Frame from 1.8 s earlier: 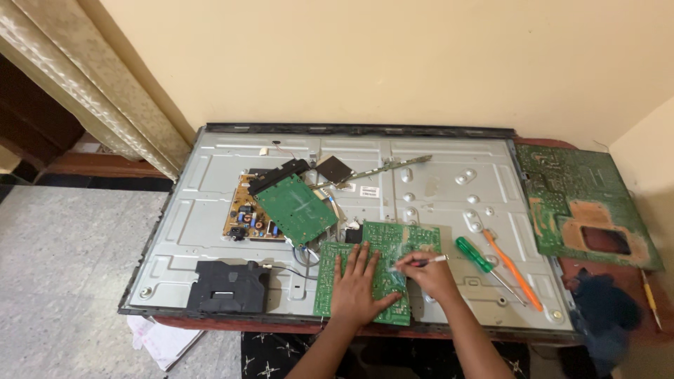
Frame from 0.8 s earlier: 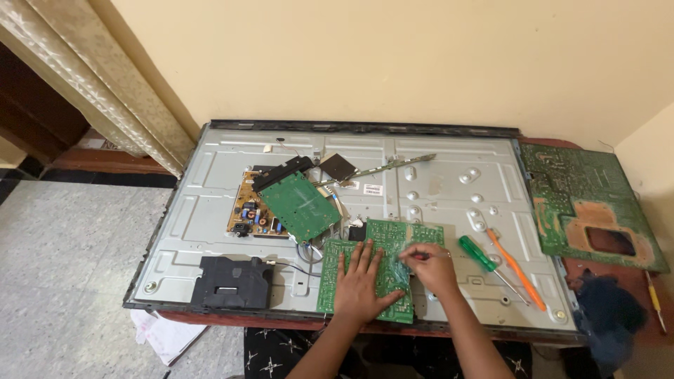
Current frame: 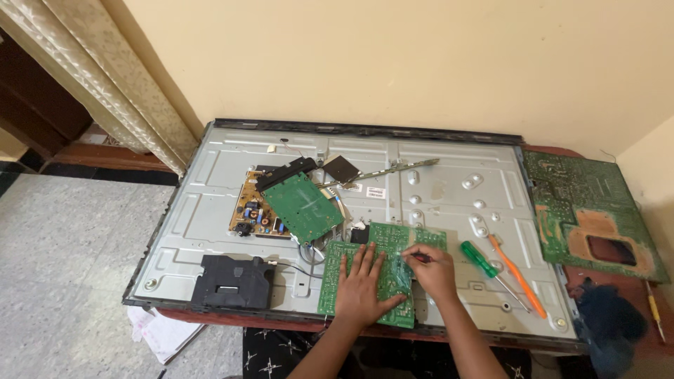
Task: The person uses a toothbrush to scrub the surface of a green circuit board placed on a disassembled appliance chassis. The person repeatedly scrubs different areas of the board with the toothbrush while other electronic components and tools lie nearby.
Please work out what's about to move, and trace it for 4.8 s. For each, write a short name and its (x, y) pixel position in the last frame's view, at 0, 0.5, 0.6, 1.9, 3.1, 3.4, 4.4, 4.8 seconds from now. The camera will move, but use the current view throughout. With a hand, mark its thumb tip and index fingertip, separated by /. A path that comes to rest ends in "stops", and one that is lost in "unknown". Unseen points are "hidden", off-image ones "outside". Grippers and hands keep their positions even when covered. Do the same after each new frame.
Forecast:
orange toothbrush: (517, 275) (517, 275) (517, 275) (517, 275) (425, 296) (408, 293) (410, 307) (526, 272)
metal scraper with red and black grip: (424, 259) (435, 262) (435, 266) (426, 271) (451, 306) (439, 306) (435, 324) (529, 284)
right hand: (407, 257)/(405, 252) (416, 259)/(412, 254) (416, 263)/(415, 257) (406, 266)/(408, 266) (447, 307)/(442, 300) (435, 296)/(431, 283) (433, 309)/(432, 297) (522, 285)/(528, 272)

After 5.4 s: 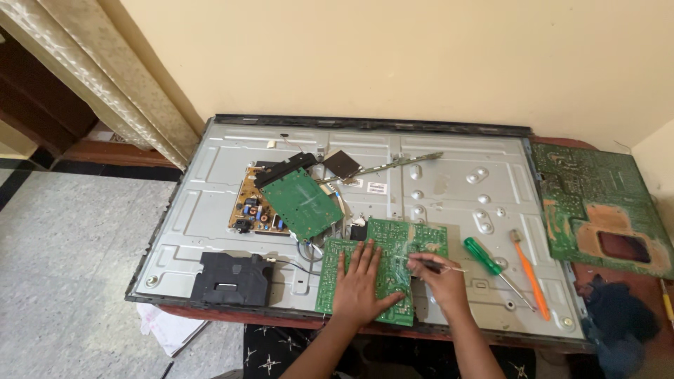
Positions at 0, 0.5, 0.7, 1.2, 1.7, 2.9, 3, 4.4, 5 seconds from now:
metal scraper with red and black grip: (434, 265) (423, 284) (422, 271) (419, 274) (420, 278) (420, 282) (423, 288) (418, 279) (426, 291)
right hand: (412, 263)/(411, 259) (404, 278)/(403, 270) (404, 270)/(402, 265) (401, 268)/(399, 263) (402, 272)/(399, 267) (404, 276)/(403, 271) (405, 279)/(403, 273) (400, 277)/(398, 272) (404, 282)/(401, 277)

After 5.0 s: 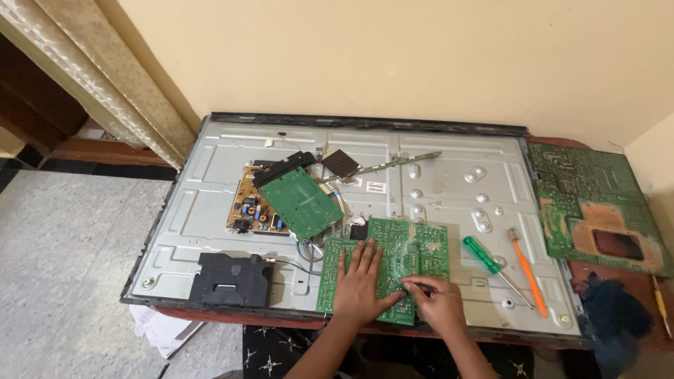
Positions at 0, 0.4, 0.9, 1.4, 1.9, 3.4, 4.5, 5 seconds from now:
metal scraper with red and black grip: (427, 290) (427, 289) (425, 283) (424, 285) (424, 283) (420, 277) (420, 268) (419, 256)
right hand: (404, 282)/(402, 277) (405, 281)/(402, 276) (406, 282)/(404, 277) (404, 280)/(402, 273) (407, 278)/(406, 275) (405, 275)/(407, 271) (405, 260)/(403, 257) (404, 254)/(401, 252)

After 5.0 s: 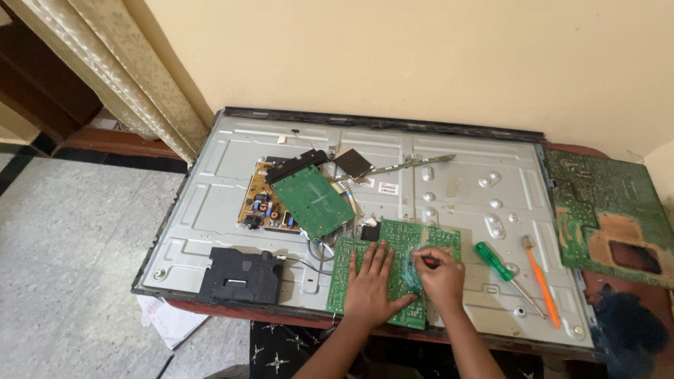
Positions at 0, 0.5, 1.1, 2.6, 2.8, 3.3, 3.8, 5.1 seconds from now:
orange toothbrush: (541, 280) (541, 280) (541, 280) (541, 280) (541, 280) (541, 280) (546, 284) (444, 287)
metal scraper with red and black grip: (433, 261) (431, 253) (433, 260) (443, 265) (437, 255) (450, 247) (561, 302) (479, 305)
right hand: (417, 259)/(415, 256) (417, 249)/(415, 247) (419, 255)/(418, 252) (423, 260)/(424, 257) (421, 251)/(422, 248) (433, 243)/(432, 240) (548, 295)/(561, 302) (466, 302)/(460, 290)

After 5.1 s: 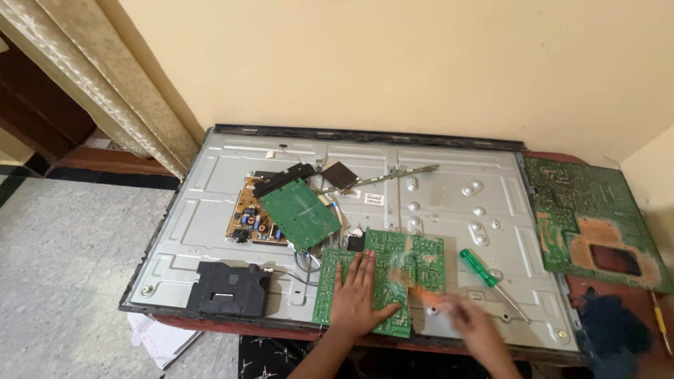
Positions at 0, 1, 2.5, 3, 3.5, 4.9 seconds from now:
orange toothbrush: (425, 295) (523, 281) stops
metal scraper with red and black grip: (460, 312) (523, 294) (426, 292) (427, 296) (430, 306) (410, 314)
right hand: (448, 309)/(443, 297) (521, 285)/(506, 286) (409, 289)/(409, 284) (412, 290)/(413, 284) (414, 297)/(412, 291) (395, 308)/(395, 300)

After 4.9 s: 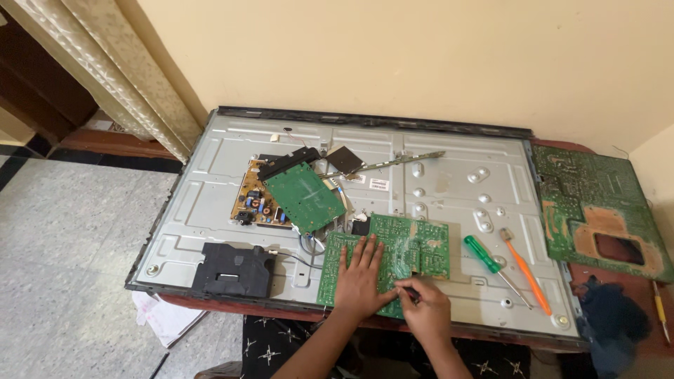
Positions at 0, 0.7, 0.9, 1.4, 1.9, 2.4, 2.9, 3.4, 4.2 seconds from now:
metal scraper with red and black grip: (414, 295) (433, 296) (436, 298) (435, 292) (422, 292) (414, 298) (423, 295) (424, 298) hidden
right hand: (399, 289)/(399, 281) (413, 286)/(415, 280) (418, 288)/(419, 283) (414, 286)/(414, 280) (407, 284)/(409, 279) (408, 291)/(408, 286) (407, 288)/(407, 282) (411, 292)/(410, 284) (530, 278)/(522, 271)

